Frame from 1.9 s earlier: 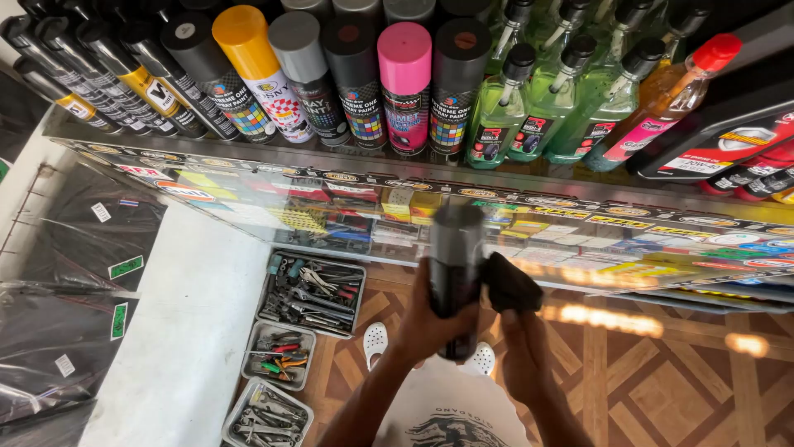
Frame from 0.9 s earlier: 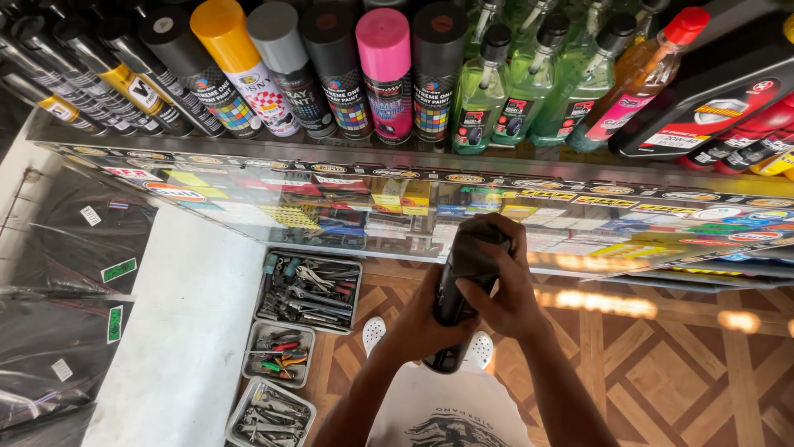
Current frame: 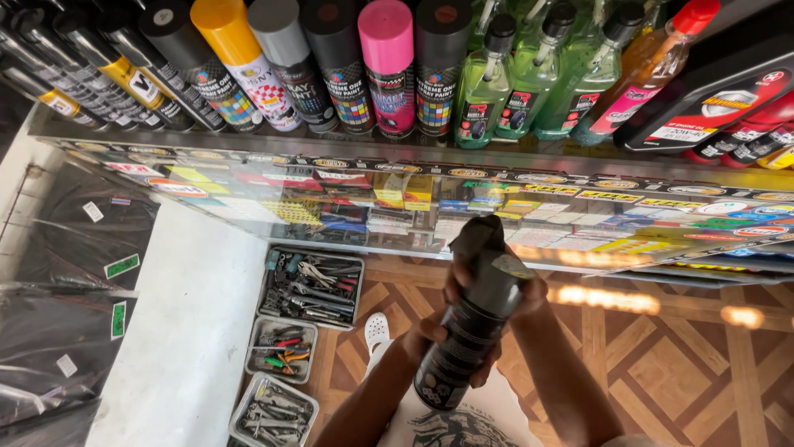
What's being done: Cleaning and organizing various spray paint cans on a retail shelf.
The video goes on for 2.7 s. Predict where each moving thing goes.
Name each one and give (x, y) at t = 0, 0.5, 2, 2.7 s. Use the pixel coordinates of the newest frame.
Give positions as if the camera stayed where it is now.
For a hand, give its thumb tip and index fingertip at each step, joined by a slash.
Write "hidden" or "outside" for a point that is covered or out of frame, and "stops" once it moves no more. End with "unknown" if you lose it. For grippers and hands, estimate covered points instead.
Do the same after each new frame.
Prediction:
black spray can with gray cap: (470, 333) (455, 329) (419, 263) (435, 263)
black wiping cloth: (479, 238) (488, 256) (442, 338) (479, 270)
left hand: (441, 338)/(497, 332) (432, 346)/(478, 328) (441, 268)/(406, 225) (461, 291)/(424, 245)
right hand: (531, 281)/(474, 245) (484, 315)/(454, 260) (449, 346)/(434, 328) (470, 316)/(459, 276)

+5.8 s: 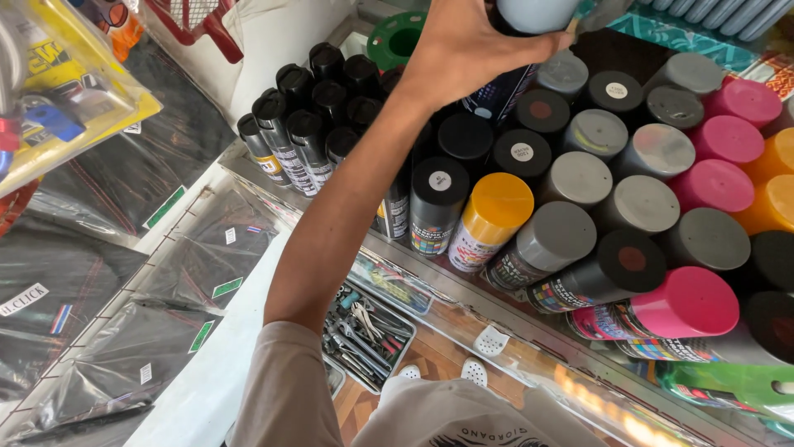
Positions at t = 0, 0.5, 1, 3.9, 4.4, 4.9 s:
black spray can with gray cap: (515, 60) (516, 60) (503, 73) (529, 132) hidden hidden
black wiping cloth: (602, 15) (561, 38) (518, 62) hidden outside outside
left hand: (563, 47)/outside (539, 85)/(489, 14) (506, 109)/(500, 20) outside outside outside

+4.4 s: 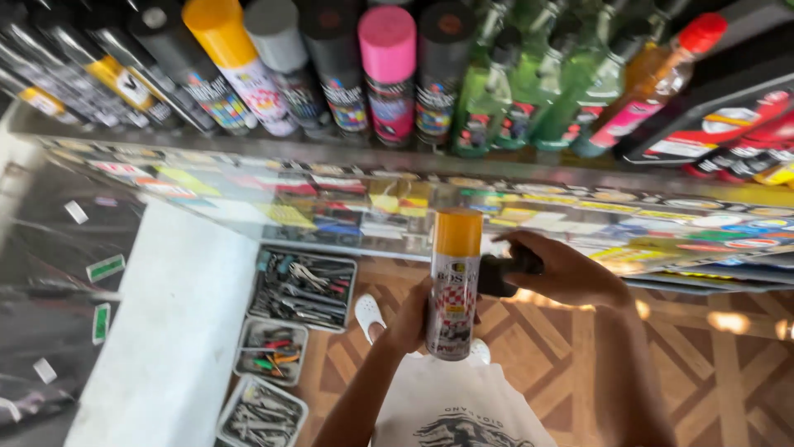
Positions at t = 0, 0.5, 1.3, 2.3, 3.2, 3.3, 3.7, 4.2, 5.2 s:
black wiping cloth: (504, 271) (594, 384) (518, 263) (447, 285) (450, 320) (451, 300) (457, 329) (446, 348) (436, 329)
white spray can with yellow cap: (454, 286) (512, 322) (500, 280) (434, 277) (439, 288) (438, 290) (442, 295) (429, 288) (432, 286)
left hand: (441, 283)/(459, 273) (498, 324)/(519, 312) (494, 304)/(500, 284) (432, 299)/(446, 275) (432, 303)/(445, 287) (439, 303)/(446, 281) (441, 297)/(437, 273) (419, 297)/(432, 280) (427, 291)/(430, 274)
right hand: (512, 281)/(509, 247) (609, 355)/(599, 360) (502, 345)/(508, 284) (426, 346)/(441, 282) (434, 360)/(455, 290) (428, 344)/(451, 273) (433, 380)/(455, 304) (435, 397)/(452, 322) (424, 388)/(436, 316)

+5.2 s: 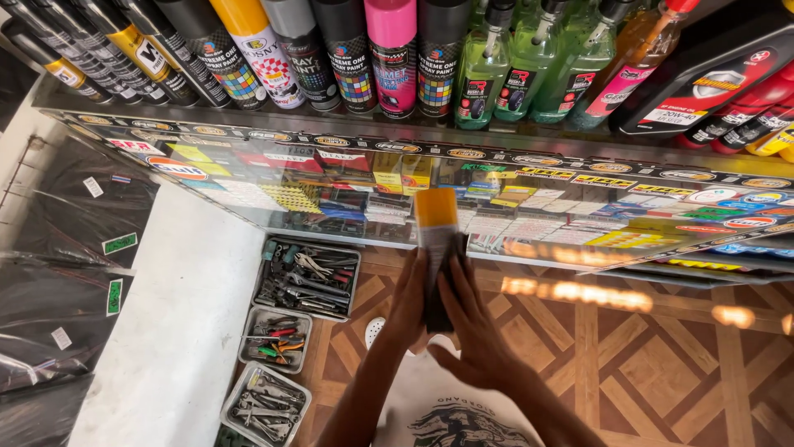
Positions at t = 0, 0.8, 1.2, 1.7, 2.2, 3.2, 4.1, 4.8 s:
black wiping cloth: (442, 288) (455, 298) (449, 289) (457, 248) (460, 270) (469, 301) (482, 251) (458, 248)
white spray can with yellow cap: (438, 248) (441, 256) (439, 251) (447, 254) (446, 258) (414, 240) (453, 272) (436, 285)
left hand: (434, 250)/(436, 238) (440, 257)/(443, 248) (439, 259)/(444, 242) (441, 260)/(446, 242) (453, 264)/(441, 240) (434, 251)/(420, 235) (466, 297)/(436, 252) (448, 324)/(415, 263)
right hand: (428, 345)/(442, 275) (443, 346)/(454, 271) (443, 336)/(449, 264) (453, 290)/(458, 221) (454, 300)/(464, 221) (501, 331)/(457, 288) (455, 304)/(467, 243) (452, 275)/(458, 241)

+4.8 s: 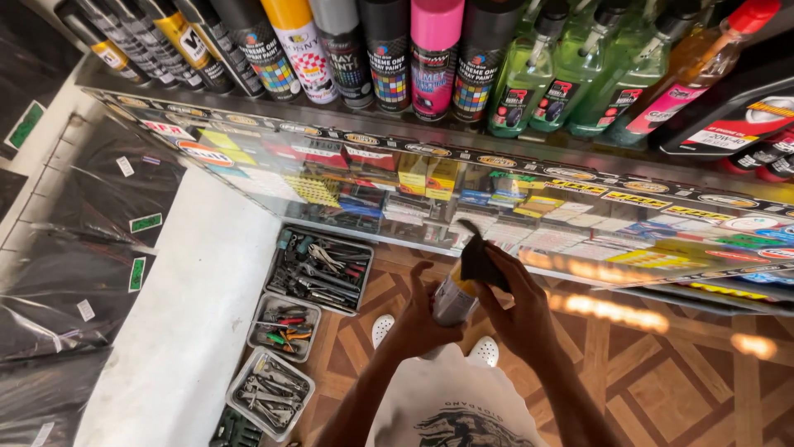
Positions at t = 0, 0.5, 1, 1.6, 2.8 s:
black wiping cloth: (480, 261) (528, 251) (525, 242) (535, 230) (565, 296)
white spray can with yellow cap: (455, 296) (495, 299) (497, 303) (507, 284) (501, 270)
left hand: (464, 336)/(434, 271) (467, 326)/(467, 271) (395, 382)/(387, 403) (473, 311)/(448, 263) (533, 306)/(500, 254)
right hand: (473, 288)/(481, 253) (499, 285)/(532, 244) (502, 280)/(514, 234) (508, 269)/(537, 219) (581, 298)/(562, 283)

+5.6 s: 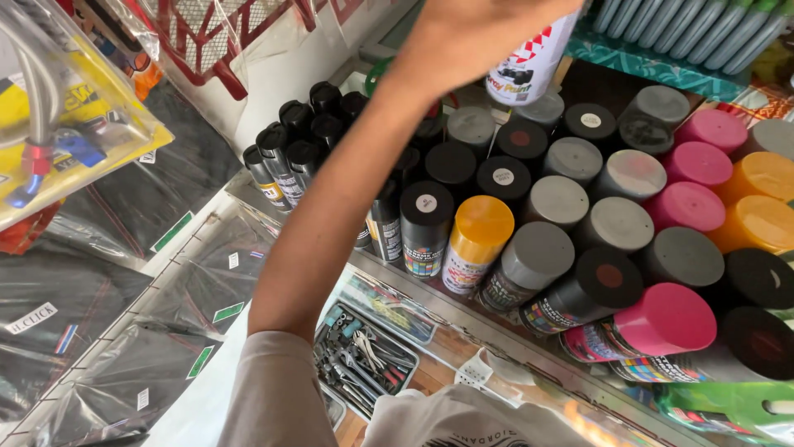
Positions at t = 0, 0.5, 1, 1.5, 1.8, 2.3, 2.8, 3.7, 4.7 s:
black wiping cloth: hidden hidden (512, 18) (504, 74) (502, 82) (532, 53) (517, 112) (473, 275) outside
white spray can with yellow cap: hidden (491, 33) (488, 65) (493, 97) (493, 100) (501, 108) (477, 100) (477, 100) hidden
white spray can with yellow cap: (475, 245) (475, 245) (475, 245) (475, 245) (475, 245) (475, 245) (475, 245) (444, 274) (496, 440)

